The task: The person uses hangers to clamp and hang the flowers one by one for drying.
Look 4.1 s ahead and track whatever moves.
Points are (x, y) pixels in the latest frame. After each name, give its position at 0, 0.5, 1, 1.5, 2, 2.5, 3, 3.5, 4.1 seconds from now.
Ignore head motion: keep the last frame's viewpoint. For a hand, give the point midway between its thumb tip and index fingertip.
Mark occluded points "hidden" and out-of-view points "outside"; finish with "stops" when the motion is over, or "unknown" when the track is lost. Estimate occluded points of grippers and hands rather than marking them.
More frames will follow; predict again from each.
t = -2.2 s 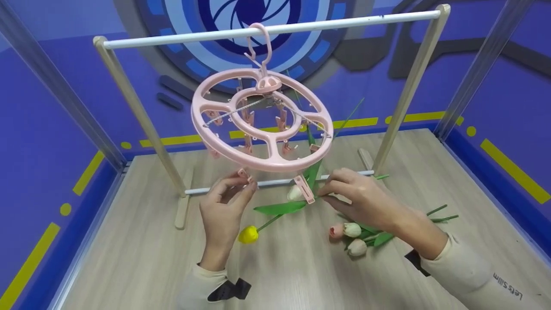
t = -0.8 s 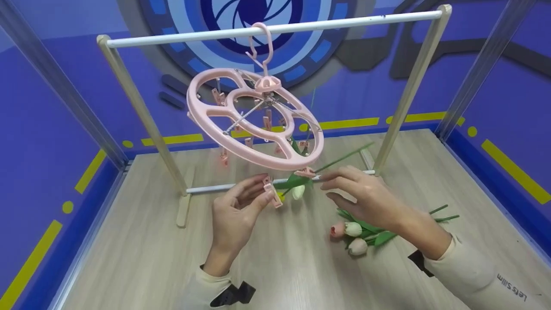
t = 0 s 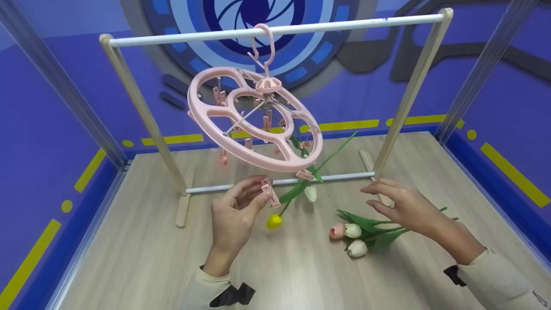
pink tulip: (379, 224) (379, 224) (379, 224) (378, 223) (378, 221) (378, 211) (364, 206) (344, 211) (320, 206)
left hand: (271, 190) (270, 190) (270, 190) (270, 190) (269, 190) (271, 189) (274, 190) (279, 189) (282, 189)
right hand: (368, 202) (385, 207) (393, 219) (396, 225) (396, 224) (395, 214) (382, 210) (363, 212) (336, 205)

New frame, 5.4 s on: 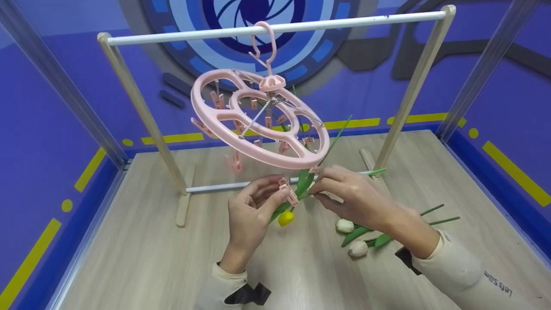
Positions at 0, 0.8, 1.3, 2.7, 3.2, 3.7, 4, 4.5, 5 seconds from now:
pink tulip: (301, 197) (299, 202) (306, 202) (320, 186) (319, 178) (316, 182) stops
left hand: (287, 189) (270, 181) (240, 168) (266, 177) (275, 184) (273, 185) stops
right hand: (315, 200) (317, 201) (325, 200) (338, 188) (341, 183) (349, 192) (361, 198) (384, 205) (397, 218)

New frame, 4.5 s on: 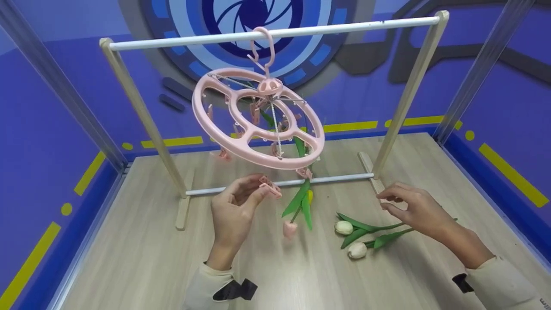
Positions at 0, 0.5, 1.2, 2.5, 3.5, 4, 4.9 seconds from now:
white tulip: (386, 227) (386, 227) (386, 227) (371, 211) (327, 202) (308, 199) (297, 191)
left hand: (269, 186) (269, 186) (269, 186) (269, 185) (283, 186) (286, 186) (290, 185)
right hand: (382, 207) (395, 220) (402, 228) (385, 215) (346, 202) (328, 199) (314, 195)

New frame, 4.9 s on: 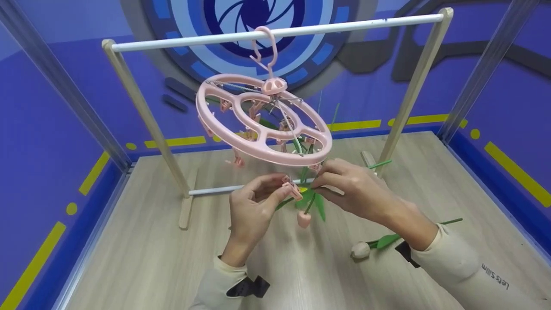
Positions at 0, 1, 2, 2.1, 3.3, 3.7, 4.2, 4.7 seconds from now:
white tulip: (298, 193) (295, 193) (294, 194) (294, 195) (296, 190) (299, 189) (306, 185) (317, 181)
left hand: (292, 185) (286, 178) (231, 159) (235, 157) (243, 151) (248, 158) (261, 169) (271, 179)

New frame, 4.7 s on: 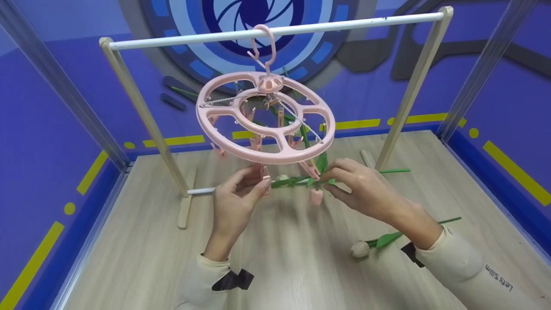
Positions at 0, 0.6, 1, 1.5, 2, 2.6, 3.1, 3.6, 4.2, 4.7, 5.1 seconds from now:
cream-peach tulip: (401, 233) (401, 233) (401, 233) (401, 233) (401, 233) (404, 232) (406, 234) (395, 225) (368, 216) (343, 208) (318, 205)
right hand: (326, 191) (336, 201) (363, 203) (385, 209) (398, 221) (412, 235) (419, 234) (409, 228) (382, 218) (357, 208) (337, 203)

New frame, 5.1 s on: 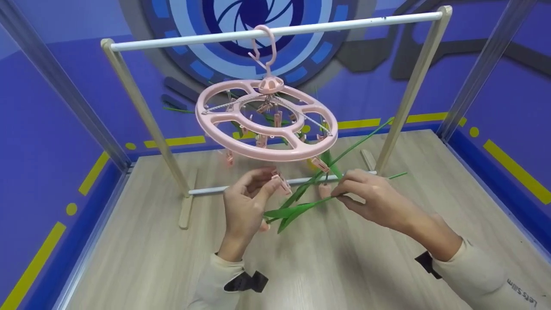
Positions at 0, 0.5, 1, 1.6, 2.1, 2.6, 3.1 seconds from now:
cream-peach tulip: (319, 203) (303, 196) (295, 192) (293, 191) (294, 190) (291, 183) (286, 166)
left hand: (280, 179) (282, 179) (283, 178) (284, 178) (285, 178) (278, 174) (266, 167)
right hand: (337, 202) (321, 197) (311, 194) (309, 192) (310, 191) (307, 197) (317, 200)

